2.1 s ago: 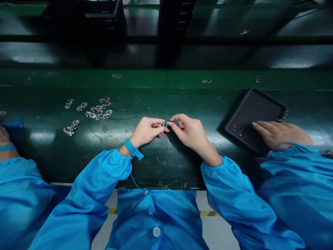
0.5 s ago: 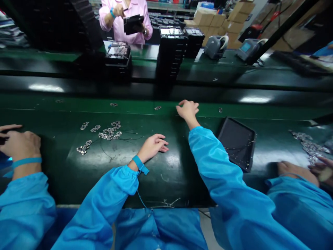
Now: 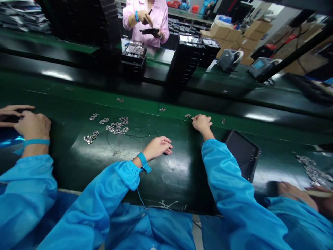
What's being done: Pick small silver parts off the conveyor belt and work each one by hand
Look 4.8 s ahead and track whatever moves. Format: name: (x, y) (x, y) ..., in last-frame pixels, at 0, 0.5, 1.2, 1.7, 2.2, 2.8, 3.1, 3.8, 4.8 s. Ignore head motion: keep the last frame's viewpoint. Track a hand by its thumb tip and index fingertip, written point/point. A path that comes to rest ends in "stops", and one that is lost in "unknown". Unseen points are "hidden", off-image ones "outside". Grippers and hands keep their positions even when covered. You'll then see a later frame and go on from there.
small silver metal part: (188, 116) (168, 142) (173, 146) (172, 145) (172, 145) (173, 146) (174, 146) (176, 145) (178, 145)
left hand: (170, 145)/(171, 143) (171, 141)/(172, 143) (175, 148)/(175, 149) (174, 148)/(175, 147) (173, 149)/(174, 148) (173, 150)/(174, 149) stops
right hand: (193, 118)/(194, 121) (175, 146)/(173, 147) (178, 147)/(177, 150) (177, 151)/(176, 152) (176, 151)/(175, 152) (176, 151)/(175, 151) (175, 151)/(175, 151) (178, 151)/(177, 151) (177, 148)/(176, 150)

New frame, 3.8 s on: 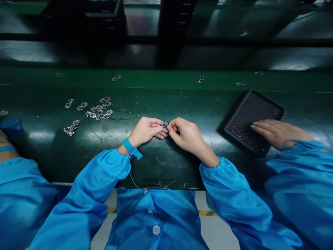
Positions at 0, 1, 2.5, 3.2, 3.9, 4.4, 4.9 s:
small silver metal part: (165, 125) (166, 126) (125, 76) stops
small silver metal part: (201, 79) (201, 79) (201, 79) (160, 122) (165, 124) stops
left hand: (167, 128)/(168, 128) (168, 130)/(169, 129) (160, 123)/(163, 122) (164, 123)/(165, 121) (167, 126)/(168, 125) stops

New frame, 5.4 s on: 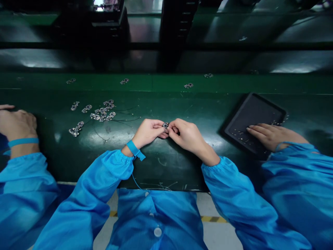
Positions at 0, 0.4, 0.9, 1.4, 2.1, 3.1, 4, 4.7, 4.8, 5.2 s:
small silver metal part: (166, 125) (166, 126) (166, 125) (166, 126) (167, 128) hidden (123, 74) stops
small silver metal part: (188, 85) (188, 85) (188, 85) (188, 85) (188, 85) (135, 85) (145, 113) (163, 121) stops
left hand: (167, 130)/(169, 129) (167, 130)/(170, 130) (166, 129)/(169, 128) (166, 130)/(169, 129) (168, 132)/(170, 131) (165, 127)/(165, 123) (149, 108)/(160, 117) (168, 123)/(169, 123) stops
right hand: (170, 130)/(170, 131) (170, 130)/(170, 131) (172, 130)/(172, 130) (172, 130)/(172, 130) (170, 127)/(170, 129) (144, 82)/(146, 87) (161, 111)/(162, 113) (171, 126)/(169, 128) stops

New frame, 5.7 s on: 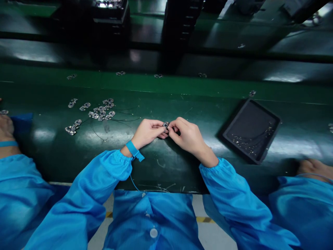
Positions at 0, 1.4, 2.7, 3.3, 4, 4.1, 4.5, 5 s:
small silver metal part: (166, 125) (165, 127) (154, 79) stops
small silver metal part: (158, 76) (158, 76) (153, 115) (163, 120) (167, 125) stops
left hand: (167, 129)/(169, 129) (166, 130)/(169, 133) (149, 109)/(161, 117) (164, 123)/(164, 124) (168, 127)/(168, 126) (168, 128)/(168, 127) (168, 129)/(169, 128) (166, 131)/(169, 130)
right hand: (170, 129)/(170, 130) (170, 126)/(169, 128) (167, 120)/(168, 124) (174, 127)/(173, 124) (170, 129)/(169, 132) stops

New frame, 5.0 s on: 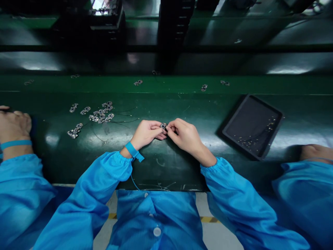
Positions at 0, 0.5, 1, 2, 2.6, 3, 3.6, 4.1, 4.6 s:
small silver metal part: (163, 126) (163, 128) (164, 129) (63, 82) stops
small silver metal part: (156, 73) (156, 73) (156, 73) (156, 73) (156, 73) (102, 70) (112, 75) (112, 75) (115, 88)
left hand: (164, 130)/(167, 129) (164, 132)/(167, 132) (166, 133)/(168, 132) (163, 132)/(166, 131) (162, 132)/(165, 131) (162, 133)/(164, 134) (161, 132)/(162, 134) (161, 133)/(162, 136) (162, 132)/(166, 132)
right hand: (169, 129)/(169, 131) (169, 128)/(169, 129) (168, 128)/(167, 130) (135, 78)/(143, 73) (142, 76)/(146, 74) (129, 77)/(134, 71) (130, 77)/(132, 75) (128, 77)/(130, 77) (120, 84)/(122, 87)

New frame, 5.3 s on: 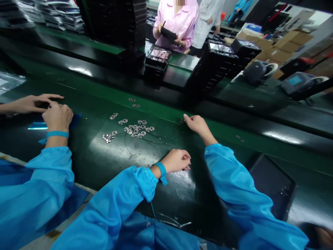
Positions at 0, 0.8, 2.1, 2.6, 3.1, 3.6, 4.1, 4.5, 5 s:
small silver metal part: (183, 121) (176, 115) (201, 156) (200, 156) (199, 157) (199, 157) (199, 158) (201, 160) (199, 158)
left hand: (189, 161)/(191, 161) (188, 161)/(192, 161) (197, 157)/(192, 151) (196, 158)/(192, 152) (194, 160)/(193, 154) stops
right hand: (184, 115)/(187, 125) (172, 117)/(175, 118) (197, 159)/(195, 159) stops

